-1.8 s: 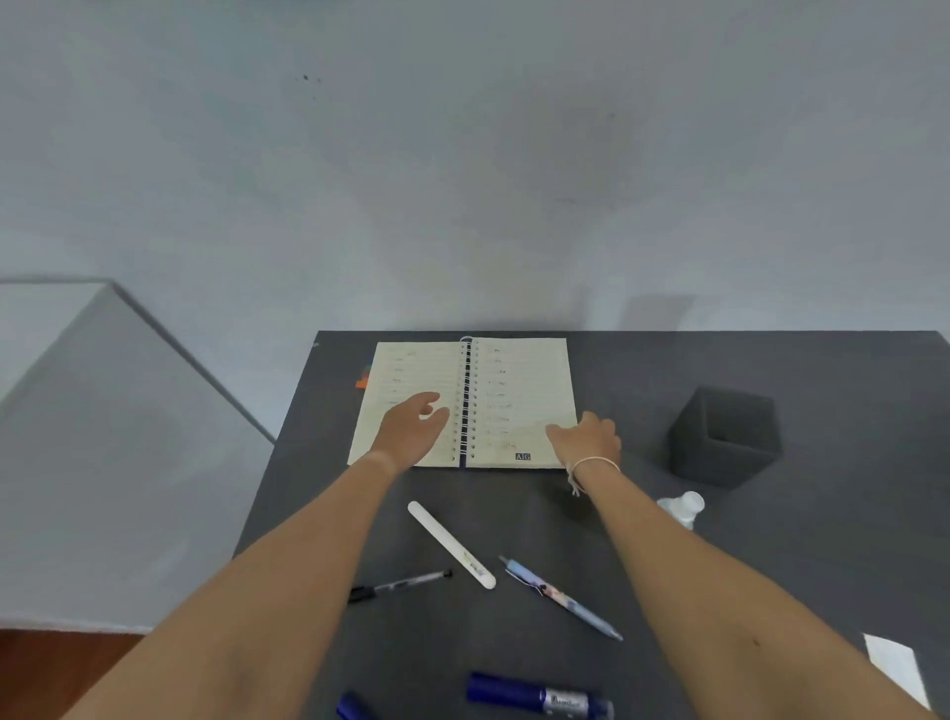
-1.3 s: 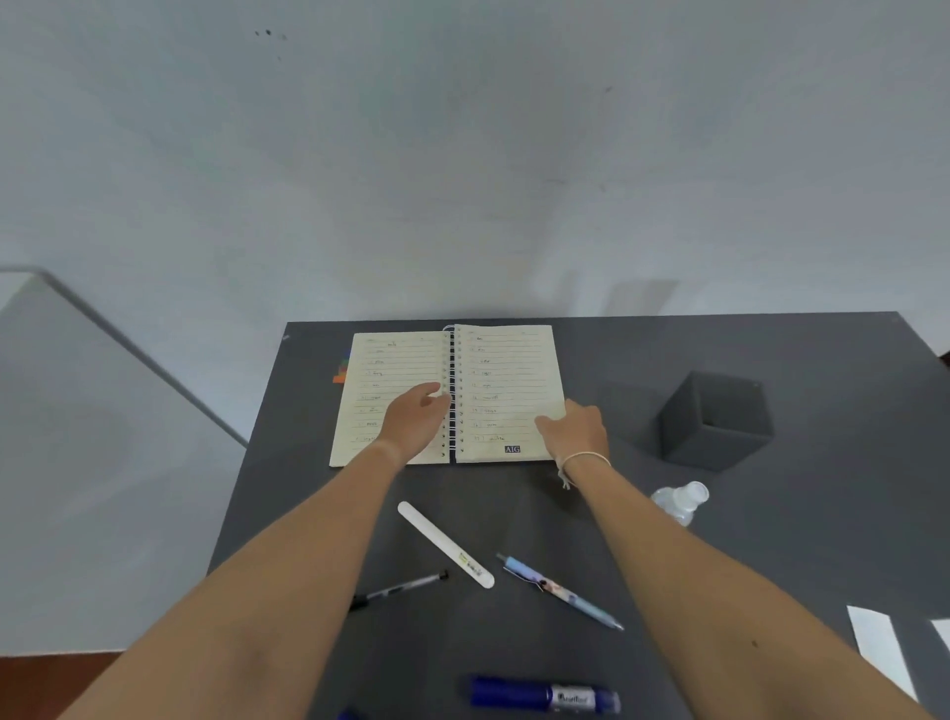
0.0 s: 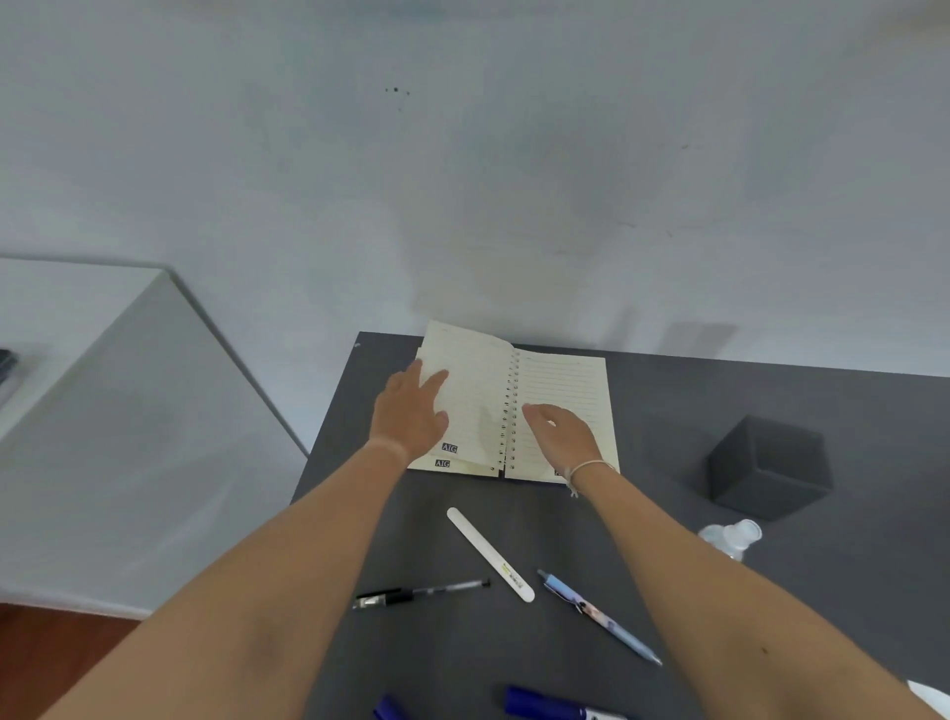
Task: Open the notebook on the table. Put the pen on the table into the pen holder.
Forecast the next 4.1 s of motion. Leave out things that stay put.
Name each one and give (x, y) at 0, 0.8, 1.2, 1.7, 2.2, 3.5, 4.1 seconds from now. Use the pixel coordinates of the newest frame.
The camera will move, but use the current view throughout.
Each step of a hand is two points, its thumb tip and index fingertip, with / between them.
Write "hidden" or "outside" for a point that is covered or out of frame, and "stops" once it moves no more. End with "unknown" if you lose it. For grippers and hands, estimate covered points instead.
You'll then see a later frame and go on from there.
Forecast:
flat white and green pen: (490, 554) (490, 554) (490, 554) (493, 559) (449, 568) (604, 353) (776, 367)
thin black pen: (422, 592) (422, 592) (422, 592) (422, 592) (453, 591) (579, 439) (793, 404)
light blue pen: (600, 618) (600, 618) (600, 618) (566, 588) (543, 618) (753, 400) (913, 376)
thick blue marker: (564, 708) (564, 708) (564, 708) (564, 708) (564, 708) (723, 455) (859, 415)
left hand: (440, 408)/(439, 367) (447, 460)/(455, 430) (450, 505)/(465, 476) (475, 555)/(483, 550) (435, 599)/(431, 583) (609, 368)/(608, 379) (795, 370)/(801, 358)
right hand: (527, 404)/(519, 416) (542, 452)/(546, 435) (557, 487)/(550, 480) (561, 595)/(571, 589) (537, 636)/(546, 628) (721, 405)/(717, 403) (885, 381)/(885, 371)

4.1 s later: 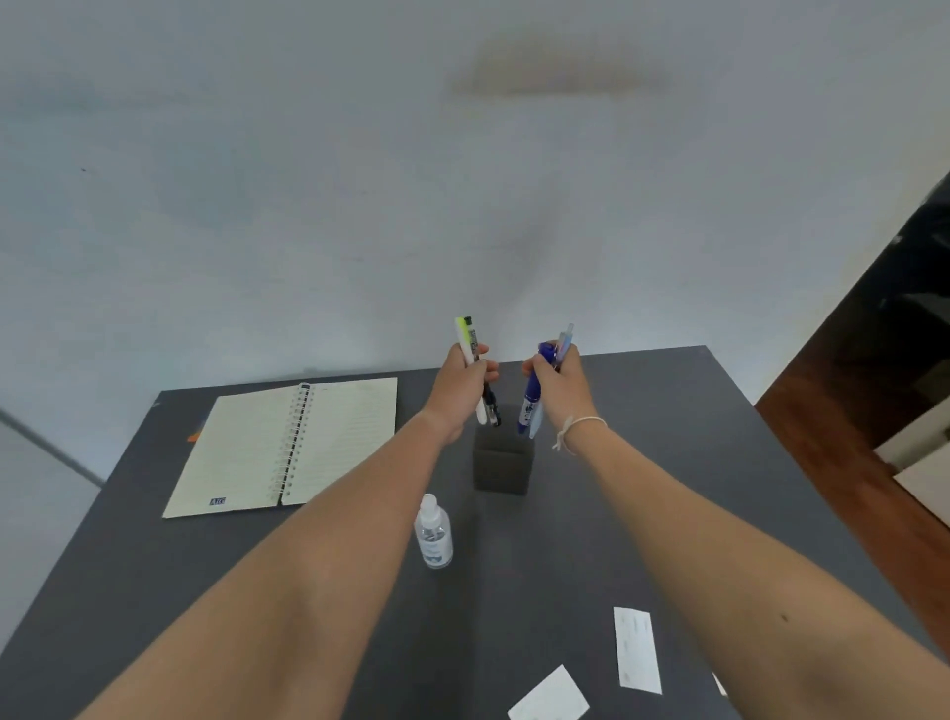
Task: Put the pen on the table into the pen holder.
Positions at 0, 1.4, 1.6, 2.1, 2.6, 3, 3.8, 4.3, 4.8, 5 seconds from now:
flat white and green pen: (471, 361) (493, 424) stops
light blue pen: (561, 350) (529, 411) stops
thick blue marker: (534, 389) (513, 406) stops
white marker with blue cap: outside outside outside outside (247, 688) (343, 489) (486, 408) (486, 421) stops
yellow and black pen: outside outside outside outside outside (424, 532) (526, 414) (588, 335) stops
left hand: (480, 360)/(487, 350) (331, 447)/(342, 427) (253, 543)/(269, 518) outside outside (338, 481)/(343, 430) (485, 388)/(487, 366) (482, 407)/(486, 385) (432, 432)/(437, 418) (399, 465)/(406, 452)
right hand: (538, 358)/(539, 350) (409, 445)/(391, 432) (331, 548)/(309, 549) outside outside (398, 507)/(401, 479) (540, 391)/(535, 382) (534, 405)/(526, 394) (518, 435)/(510, 431) (502, 472)/(493, 466)

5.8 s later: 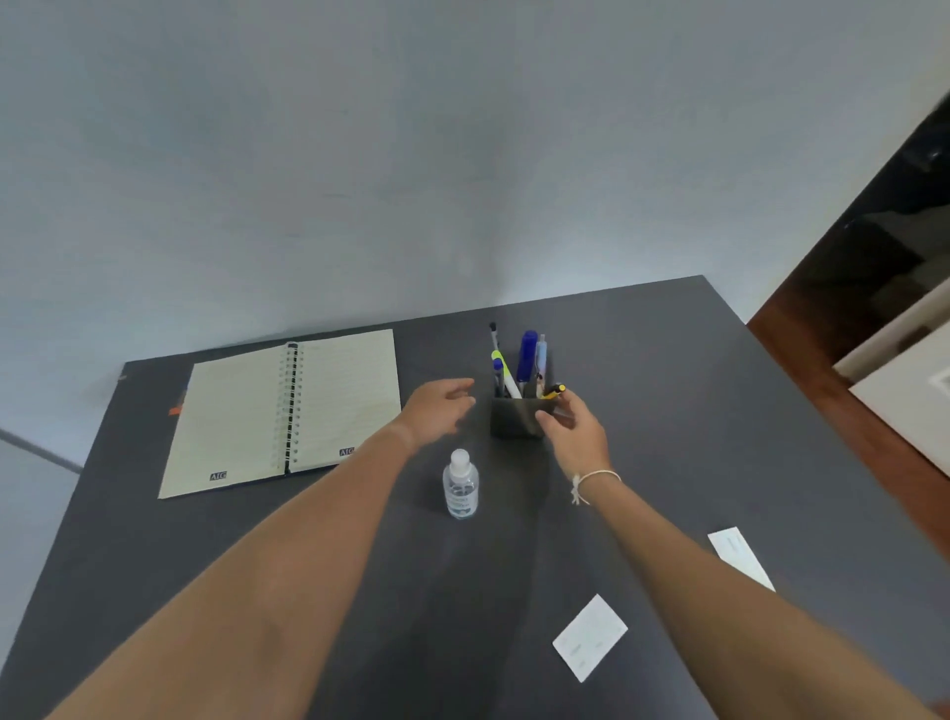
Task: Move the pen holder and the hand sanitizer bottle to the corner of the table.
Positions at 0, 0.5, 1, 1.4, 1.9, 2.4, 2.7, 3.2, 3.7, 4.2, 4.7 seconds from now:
black mesh pen holder: (521, 407) (533, 373) (565, 315) (558, 300) stops
hand sanitizer bottle: (460, 485) (460, 485) (460, 485) (460, 485) (460, 485) (460, 485) (460, 485) (460, 482) (567, 381) (642, 283) (617, 277)
left hand: (471, 400)/(471, 379) (510, 370)/(517, 354) (549, 318)/(544, 305) (540, 302)/(536, 289) (536, 299)/(524, 287) (502, 323)/(494, 314) (443, 381)/(444, 369) (403, 431)/(410, 421) (484, 396)/(487, 386) (576, 392)/(565, 367) (574, 404)/(563, 379)
right hand: (540, 413)/(550, 391) (554, 380)/(552, 365) (583, 318)/(579, 305) (574, 303)/(572, 289) (573, 303)/(576, 282) (568, 345)/(566, 326) (508, 449)/(497, 415) (453, 486)/(455, 462) (573, 371)/(573, 358) (642, 269)/(645, 262) (618, 264)/(614, 263)

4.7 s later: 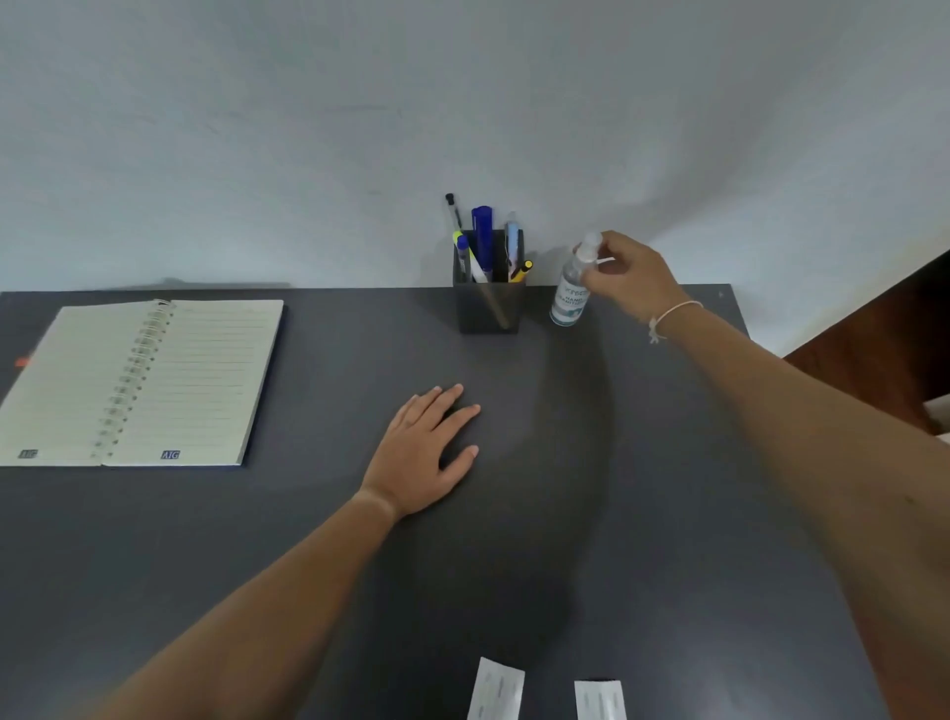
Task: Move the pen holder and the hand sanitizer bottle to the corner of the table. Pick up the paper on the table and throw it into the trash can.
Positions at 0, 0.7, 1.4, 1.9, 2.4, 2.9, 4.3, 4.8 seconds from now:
white paper slip: (496, 692) (496, 692) (496, 692) (496, 692) outside outside outside (441, 699)
white paper slip: (600, 701) (600, 701) (600, 701) (600, 701) (600, 701) (600, 701) (587, 710) outside
left hand: (471, 446)/(473, 406) (472, 445)/(474, 403) (425, 512)/(429, 469) outside/(387, 651) outside/(359, 719) outside outside outside
right hand: (574, 263)/(574, 258) (568, 269)/(567, 252) (573, 401)/(577, 368) (485, 681)/(483, 622) outside/(488, 681) outside outside/(569, 657) (594, 706)/(574, 711)

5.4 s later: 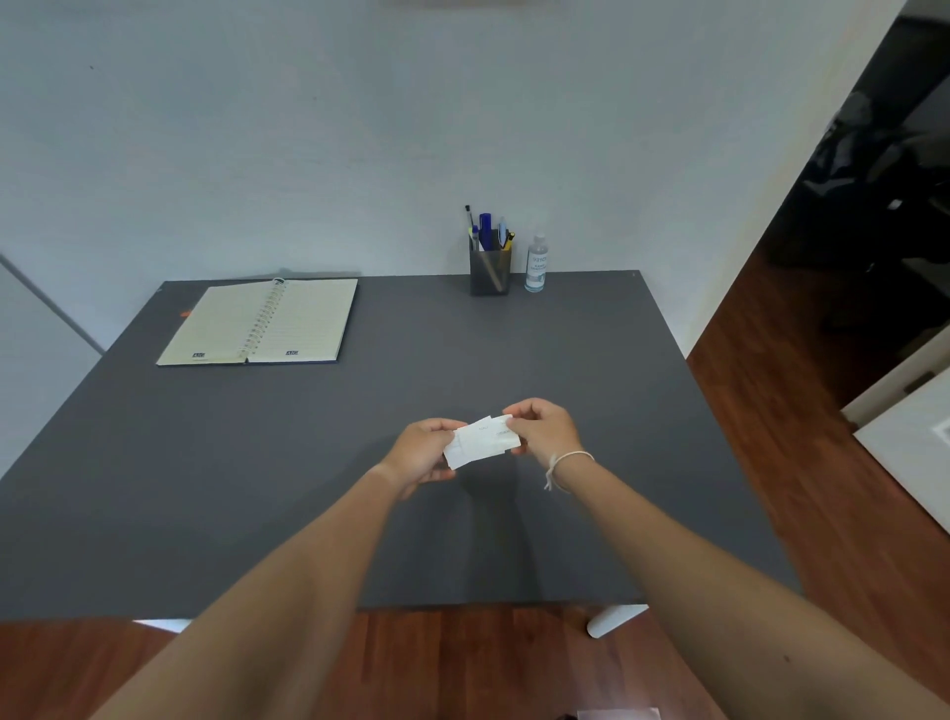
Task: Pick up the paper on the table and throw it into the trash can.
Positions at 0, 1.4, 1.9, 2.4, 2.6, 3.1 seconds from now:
white paper slip: (479, 442) (630, 393) (692, 355) (692, 377) (674, 387) (660, 387)
white paper slip: (481, 441) (630, 393) (692, 355) (692, 377) (674, 387) (660, 387)
white paper slip: (487, 438) (634, 391) (694, 352) (695, 374) (677, 384) (662, 384)
left hand: (449, 437)/(471, 433) (605, 387)/(624, 378) (648, 355)/(653, 340) (678, 368)/(666, 346) stops
right hand: (509, 423)/(505, 417) (648, 390)/(646, 376) (708, 365)/(711, 350) (701, 385)/(701, 373) (682, 390)/(682, 383) (666, 383)/(665, 382)

